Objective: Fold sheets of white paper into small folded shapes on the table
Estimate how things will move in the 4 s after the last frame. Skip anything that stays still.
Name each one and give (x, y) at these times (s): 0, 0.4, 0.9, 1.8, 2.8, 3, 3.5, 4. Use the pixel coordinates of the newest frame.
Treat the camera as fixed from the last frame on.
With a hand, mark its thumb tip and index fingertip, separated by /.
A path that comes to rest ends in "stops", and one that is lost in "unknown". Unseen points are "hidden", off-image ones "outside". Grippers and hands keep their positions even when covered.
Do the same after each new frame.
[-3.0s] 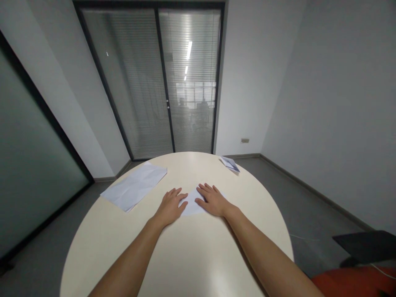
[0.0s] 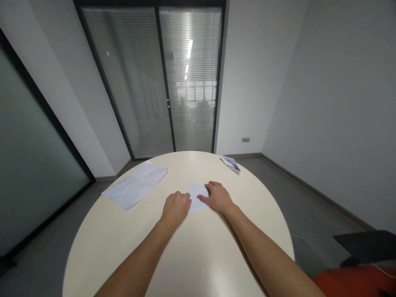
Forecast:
white paper folded into a triangle: (196, 199) (196, 196) (197, 196) (194, 194) (195, 191) stops
left hand: (190, 200)/(189, 202) (195, 205)/(192, 204) (198, 208)/(193, 203) (191, 203)/(186, 202) (189, 199)/(185, 201) (186, 196)/(184, 197) (182, 197)/(182, 192) (180, 198)/(185, 191)
right hand: (198, 197)/(205, 186) (198, 195)/(205, 187) (200, 193)/(206, 188) (201, 196)/(204, 193) (206, 198)/(202, 195) (206, 194)/(202, 189) (208, 191)/(204, 182) (211, 190)/(205, 180)

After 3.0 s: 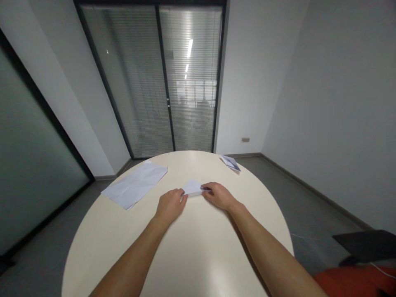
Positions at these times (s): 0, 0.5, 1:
right hand: (205, 193)/(201, 188) (207, 190)/(204, 181) (210, 189)/(204, 180)

